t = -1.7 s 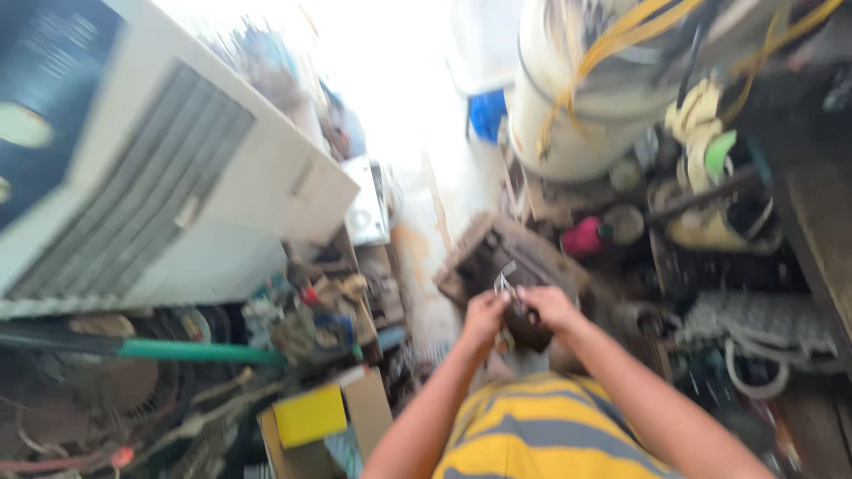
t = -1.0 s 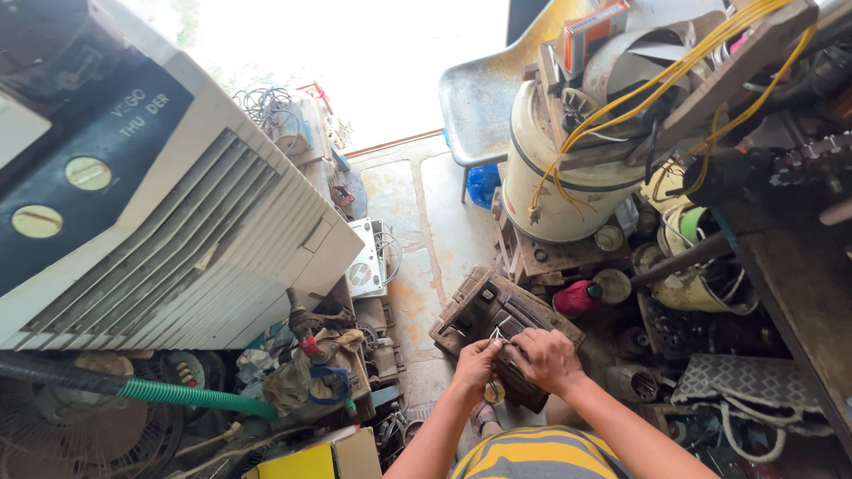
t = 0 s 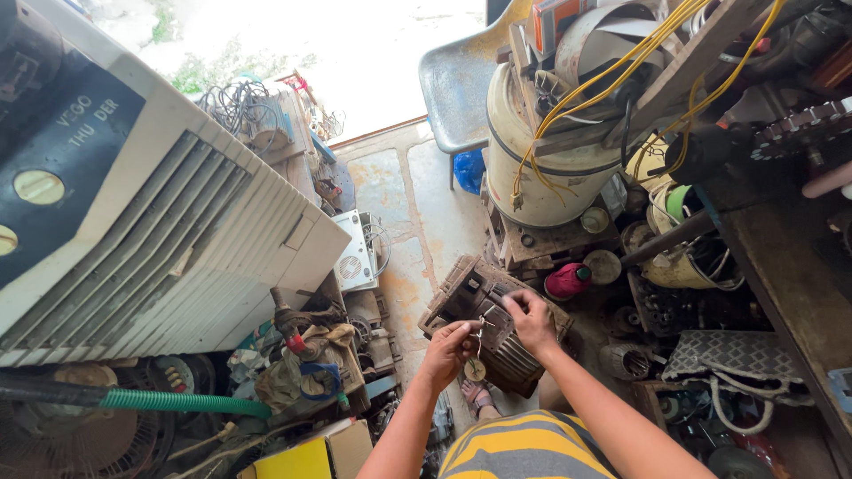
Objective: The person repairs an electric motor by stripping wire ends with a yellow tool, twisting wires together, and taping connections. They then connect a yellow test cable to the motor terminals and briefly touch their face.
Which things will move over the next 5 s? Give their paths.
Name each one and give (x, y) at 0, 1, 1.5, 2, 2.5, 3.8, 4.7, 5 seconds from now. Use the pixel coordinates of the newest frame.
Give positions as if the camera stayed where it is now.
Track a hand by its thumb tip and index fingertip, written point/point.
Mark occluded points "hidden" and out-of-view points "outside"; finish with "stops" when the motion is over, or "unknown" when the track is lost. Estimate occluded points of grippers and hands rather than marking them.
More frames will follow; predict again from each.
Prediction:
left hand: (467, 324)/(477, 322) (487, 324)/(488, 308) (494, 326)/(492, 314) (481, 318)/(480, 305) (482, 310)/(483, 313) (482, 320)/(479, 308) (492, 319)/(490, 305) (488, 320)/(486, 306)
right hand: (499, 304)/(501, 300) (504, 334)/(498, 323) (510, 330)/(501, 321) (506, 328)/(497, 319) (502, 323)/(500, 315) (503, 329)/(496, 318) (504, 322)/(511, 323) (502, 332)/(507, 328)

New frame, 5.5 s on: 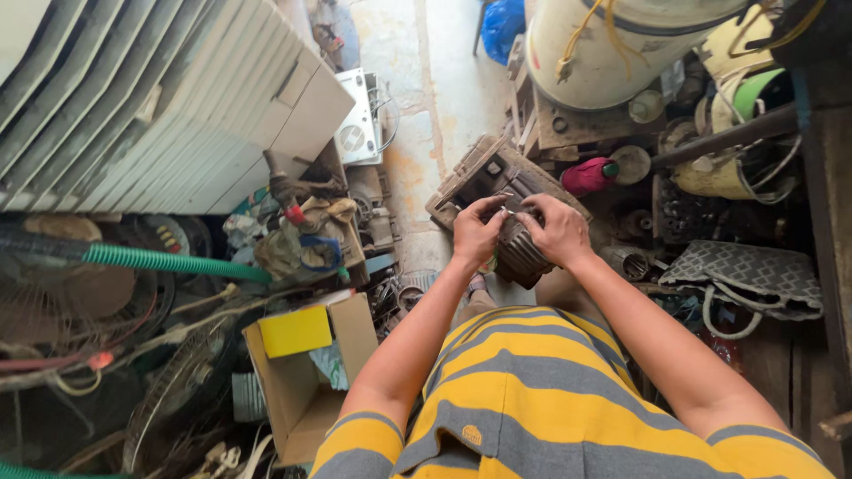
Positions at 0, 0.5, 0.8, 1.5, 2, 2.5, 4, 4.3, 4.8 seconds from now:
ribbed electric motor: (514, 233) (514, 233) (514, 233) (514, 233) (514, 233) (514, 233) (515, 209) stops
cylindrical capacitor with leads: (484, 259) (484, 259) (484, 259) (484, 259) (484, 259) (484, 259) (487, 274) (486, 262) (469, 245)
left hand: (506, 211)/(506, 196) (492, 217)/(489, 200) (444, 234)/(442, 223) (447, 260)/(448, 253) (476, 215)/(473, 220) (429, 229)/(447, 231) (464, 212)/(444, 195) (460, 202)/(447, 190) (454, 238)/(460, 235)
right hand: (523, 215)/(526, 211) (533, 214)/(533, 214) (588, 239)/(582, 244) (586, 237)/(556, 266) (802, 373)/(787, 388) outside (495, 290)/(490, 273) (490, 288)/(483, 266) (489, 309)/(481, 275)

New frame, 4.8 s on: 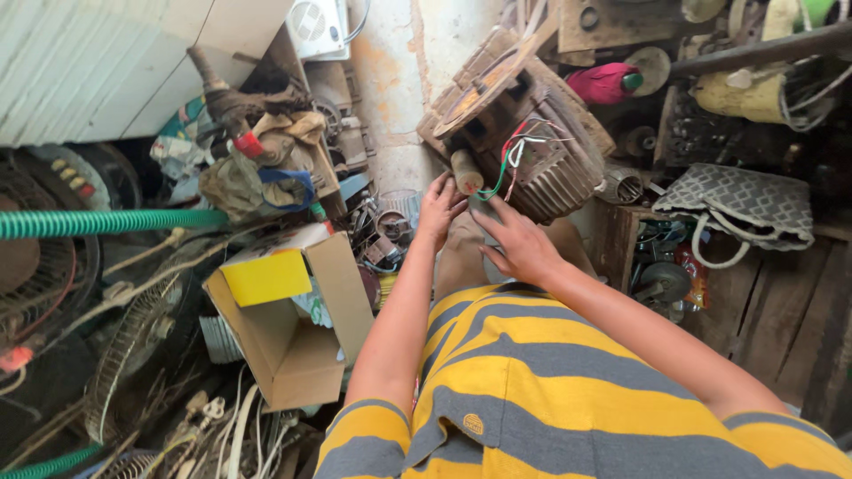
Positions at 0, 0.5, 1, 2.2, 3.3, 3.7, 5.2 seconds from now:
red-faced mallet with black handle: hidden hidden hidden outside (534, 80) (549, 73) (546, 77)
left hand: (451, 168)/(454, 161) (444, 160)/(456, 161) (460, 181)/(454, 167) (440, 102)/(431, 88) (497, 87)/(482, 75) (498, 78)/(482, 74) outside/(836, 21)
right hand: (489, 251)/(482, 215) (508, 192)/(564, 120) (501, 197)/(555, 129) (805, 454)/(825, 467) (536, 122)/(531, 98) (569, 96)/(571, 83) unknown

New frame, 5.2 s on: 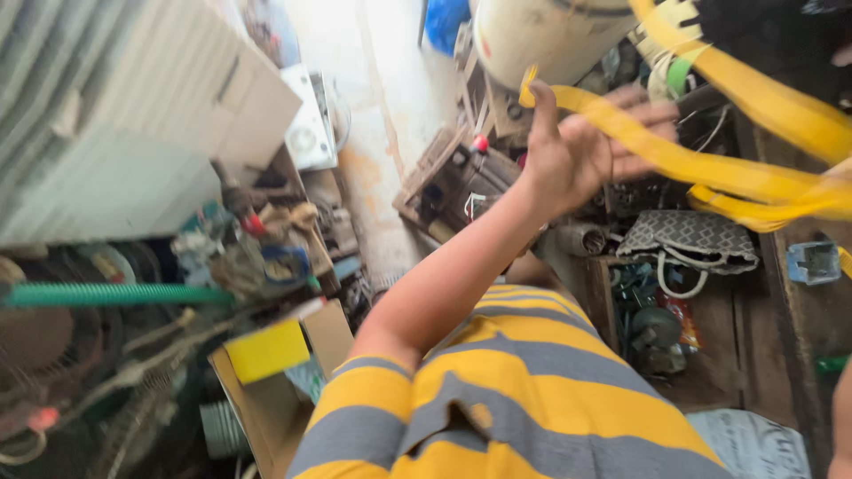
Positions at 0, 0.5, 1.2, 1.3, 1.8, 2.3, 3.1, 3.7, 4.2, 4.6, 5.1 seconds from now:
yellow test cable with plug: (706, 166) (677, 201) (793, 257) (778, 266) outside outside outside (779, 354) (669, 321) (570, 321) (546, 311)
left hand: (529, 81)/(640, 85) outside (761, 270)/(753, 286) (747, 276)/(749, 285) (623, 271)/(628, 259) (479, 269)/(480, 270) (489, 291)/(490, 291) (583, 305)/(579, 298) (530, 276)/(533, 270) (429, 288)/(431, 291) (433, 281)/(435, 283)

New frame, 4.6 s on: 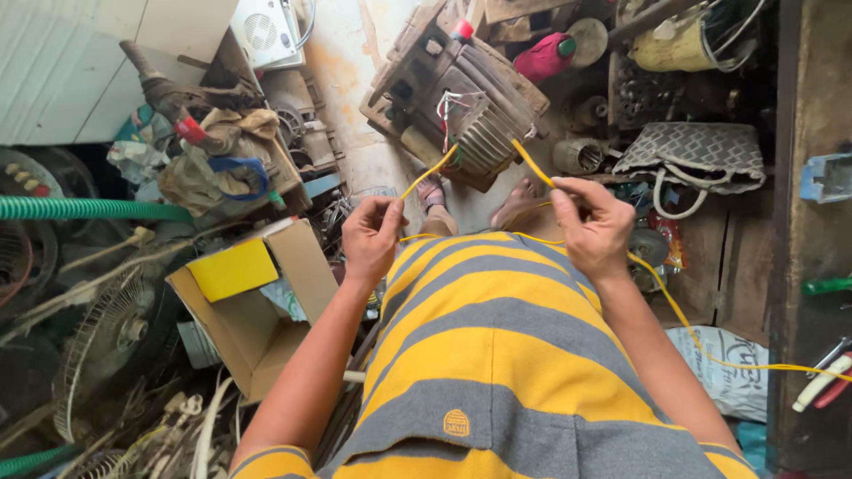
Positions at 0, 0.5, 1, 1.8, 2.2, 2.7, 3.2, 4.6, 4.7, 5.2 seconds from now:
yellow test cable with plug: (546, 241) (527, 233) (520, 212) (579, 239) (589, 244) (583, 246) (583, 247) (694, 247) (683, 255) (727, 294)
left hand: (398, 205)/(401, 208) (403, 197)/(406, 199) (391, 182)/(392, 186) (389, 175)/(388, 179) (389, 178)/(388, 181) (391, 179)/(391, 179) (380, 180)/(380, 178) (521, 179)/(511, 166) (515, 179)/(497, 169) (543, 200)/(515, 201)
right hand: (558, 195)/(558, 182) (506, 182)/(506, 172) (518, 149)/(519, 139) (532, 153)/(535, 147) (547, 188)/(550, 186) (536, 186)/(538, 185) (538, 184)/(540, 182) (797, 244)/(812, 240) outside outside

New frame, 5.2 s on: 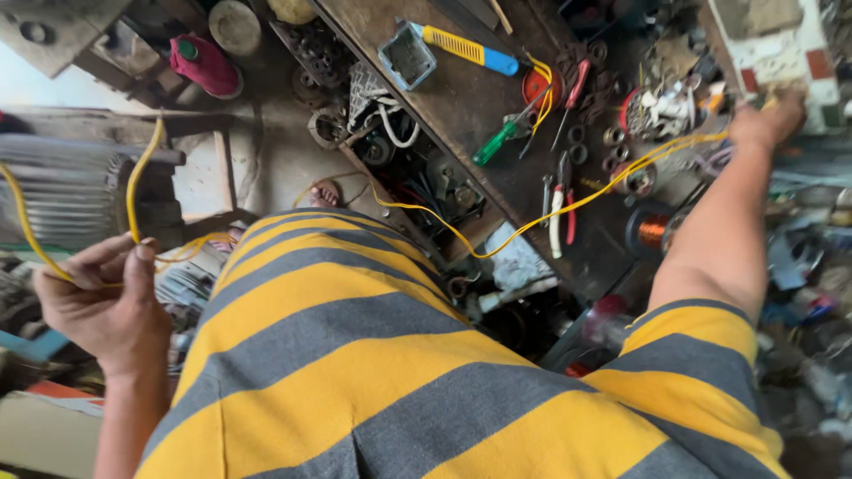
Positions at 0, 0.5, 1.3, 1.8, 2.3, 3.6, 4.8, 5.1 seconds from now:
yellow test cable with plug: (419, 209) (411, 187) (405, 191) (408, 202) (335, 216) (219, 246) (249, 215) (244, 217)
left hand: (142, 251)/(100, 275) (135, 246)/(92, 263) (127, 259)/(89, 285) (136, 269)/(98, 298) (163, 265)/(143, 265) outside outside outside
right hand: (746, 109)/(780, 94) (746, 75)/(785, 69) (767, 69)/(785, 68) (765, 51)/(796, 72) unknown

